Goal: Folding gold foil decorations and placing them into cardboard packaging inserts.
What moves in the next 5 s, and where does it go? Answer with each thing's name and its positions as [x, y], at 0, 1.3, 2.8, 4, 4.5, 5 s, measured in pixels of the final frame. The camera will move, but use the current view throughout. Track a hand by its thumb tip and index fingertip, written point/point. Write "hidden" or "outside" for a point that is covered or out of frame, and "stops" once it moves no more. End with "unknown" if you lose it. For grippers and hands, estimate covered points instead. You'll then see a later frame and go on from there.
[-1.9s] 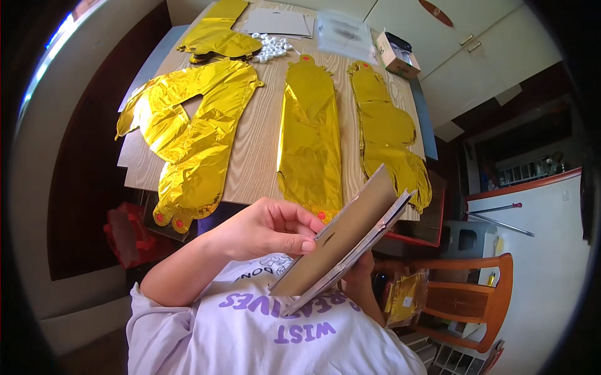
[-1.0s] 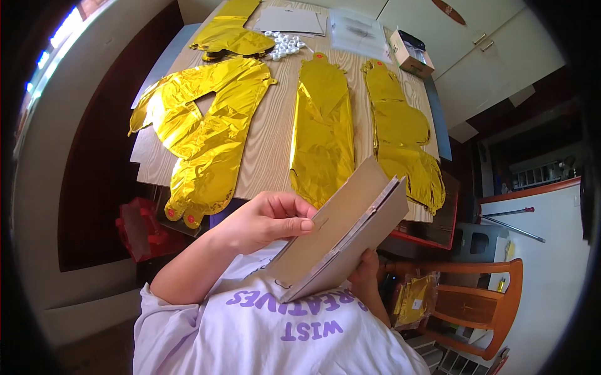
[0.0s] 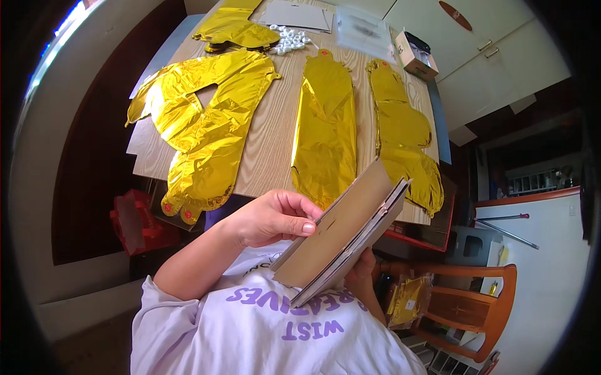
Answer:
stack of cardboard inserts: [359, 242] [363, 238] [418, 160] [359, 205] [348, 225] [348, 212]
cardboard insert with hang slot: [336, 223] [347, 222] [300, 13] [296, 16] stops
left hand: [308, 226]/[320, 217] [321, 250]/[331, 236] outside [321, 219]/[351, 197] [316, 227]/[330, 216] [316, 211]/[329, 201]
right hand: [370, 248]/[352, 226] [378, 241]/[355, 217] [401, 175]/[396, 162] [369, 227]/[354, 203] [362, 245]/[349, 217] [368, 234]/[357, 207]

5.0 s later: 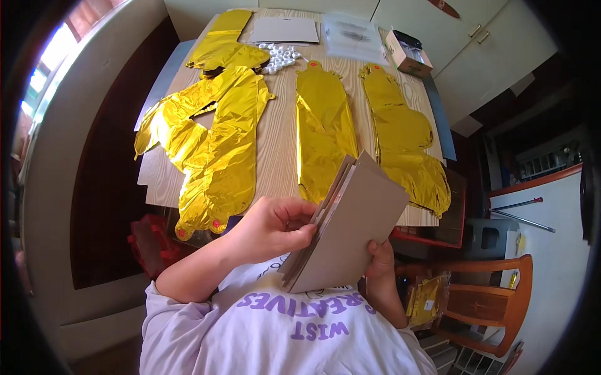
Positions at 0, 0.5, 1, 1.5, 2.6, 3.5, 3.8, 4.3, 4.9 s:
stack of cardboard inserts: [349, 225] [354, 223] [360, 224] [358, 223] [361, 222] [354, 224] [352, 224] [349, 226] [335, 227]
left hand: [315, 229]/[327, 218] [304, 221]/[304, 210] [303, 215]/[303, 208] [300, 207]/[302, 209] [304, 215]/[306, 209] [298, 217]/[299, 212] [301, 219]/[301, 215] [297, 225]/[298, 220] [277, 229]/[279, 227]
right hand: [372, 244]/[361, 217] [370, 248]/[368, 221] [369, 256]/[377, 227] [372, 251]/[373, 225] [371, 253]/[383, 228] [367, 257]/[377, 233] [371, 256]/[375, 232] [369, 256]/[373, 229] [358, 256]/[361, 230]

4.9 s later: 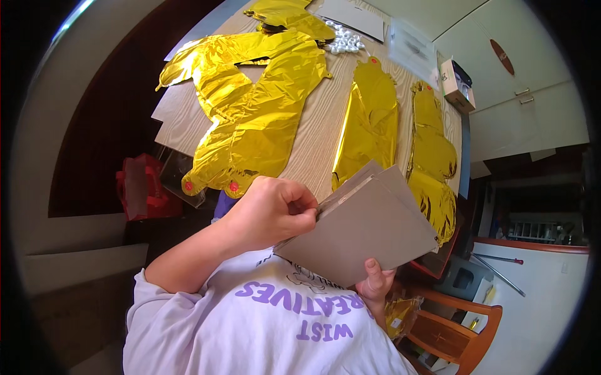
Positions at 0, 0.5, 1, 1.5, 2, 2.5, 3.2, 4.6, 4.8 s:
stack of cardboard inserts: [362, 228] [370, 230] [389, 212] [401, 192] [438, 192] [390, 221] [391, 240] [387, 245] [379, 247]
cardboard insert with hang slot: hidden hidden hidden hidden hidden hidden [381, 225] [379, 205] [371, 209]
left hand: [309, 213]/[310, 211] [150, 162]/[153, 162] [145, 145]/[131, 120] [363, 195]/[366, 167] [393, 203]/[385, 180] [377, 238]/[382, 223] [359, 237]/[370, 232] [356, 221]/[354, 211] [341, 235]/[353, 229]
right hand: [370, 261]/[378, 237] [386, 258]/[386, 232] [396, 249]/[407, 223] [396, 218]/[411, 199] [427, 219]/[437, 197] [394, 236]/[384, 215] [400, 248]/[392, 224] [396, 268]/[401, 239] [393, 264]/[393, 237]

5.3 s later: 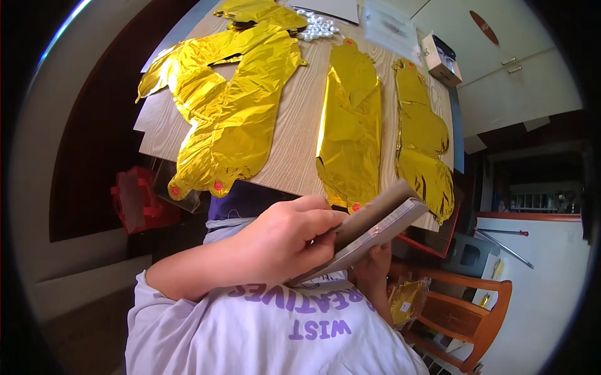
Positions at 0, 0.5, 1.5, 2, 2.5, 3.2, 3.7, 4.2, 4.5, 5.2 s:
stack of cardboard inserts: [368, 242] [363, 226] [364, 221] [363, 186] [411, 145] [425, 145] [404, 148] [352, 199] [343, 220] [359, 214]
cardboard insert with hang slot: [362, 221] [340, 184] [329, 175] [324, 136] [385, 80] outside [328, 5] stops
left hand: [327, 238]/[351, 222] [327, 215]/[335, 203] [192, 221]/[191, 214] [248, 221]/[254, 175] [365, 101]/[376, 108] outside outside [330, 178]/[348, 179] [314, 213]/[330, 208] [306, 202]/[308, 194]
right hand: [380, 249]/[372, 219] [374, 246]/[372, 222] [379, 241]/[375, 213] [381, 211]/[376, 189] [419, 173]/[409, 147] [436, 168]/[428, 154] [423, 168]/[412, 153] [375, 223]/[363, 197] [362, 238]/[352, 213] [366, 242]/[369, 222]

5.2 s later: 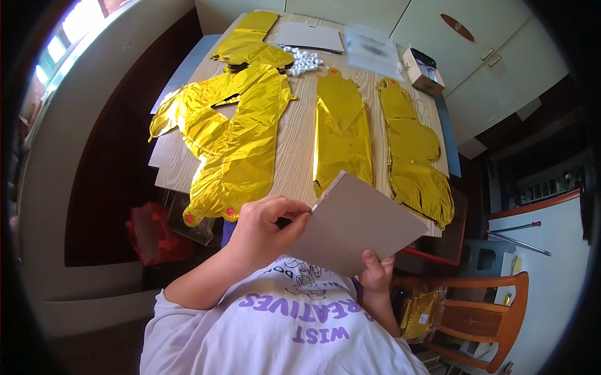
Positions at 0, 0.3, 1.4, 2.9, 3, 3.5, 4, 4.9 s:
stack of cardboard inserts: [355, 225] [356, 225] [339, 225] [365, 247] [366, 248] [367, 258] [354, 249] [349, 244]
cardboard insert with hang slot: hidden hidden hidden [350, 216] [351, 217] [348, 233] [341, 218] [319, 221]
left hand: [304, 217]/[305, 211] [300, 212]/[300, 206] [292, 237]/[305, 228] [321, 233]/[321, 219] [322, 235]/[322, 221] [316, 251]/[323, 241] [310, 245]/[316, 231] [286, 240]/[296, 232]
right hand: [367, 252]/[368, 233] [364, 252]/[369, 241] [365, 246]/[357, 224] [377, 263]/[373, 241] [377, 263]/[373, 241] [377, 269]/[372, 243] [365, 262]/[358, 239] [360, 259]/[358, 237]

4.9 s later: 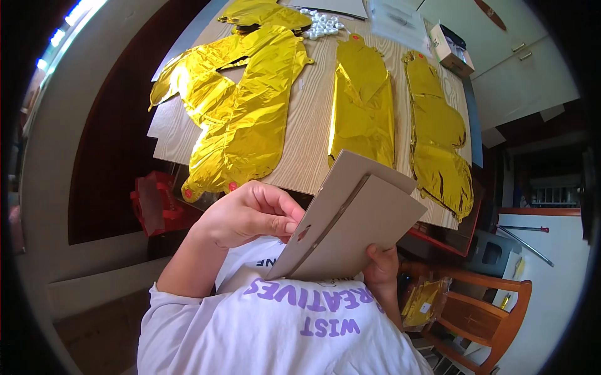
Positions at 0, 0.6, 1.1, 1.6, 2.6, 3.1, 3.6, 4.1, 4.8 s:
stack of cardboard inserts: [362, 230] [357, 233] [359, 218] [372, 179] [416, 144] [407, 136] [385, 184] [361, 226] [366, 233]
cardboard insert with hang slot: [331, 202] [325, 208] [323, 183] [348, 126] outside stops
left hand: [291, 228]/[304, 219] [288, 240]/[299, 228] [199, 213]/[202, 212] [284, 165]/[298, 159] outside [365, 21]/[363, 25] [333, 172]/[338, 165] [309, 216]/[309, 211] [327, 239]/[341, 232]
right hand: [372, 247]/[372, 222] [367, 249]/[367, 222] [376, 240]/[375, 215] [389, 207]/[383, 184] [431, 164]/[423, 155] [423, 163]/[416, 151] [389, 225]/[396, 206] [363, 265]/[372, 244] [384, 252]/[373, 226]

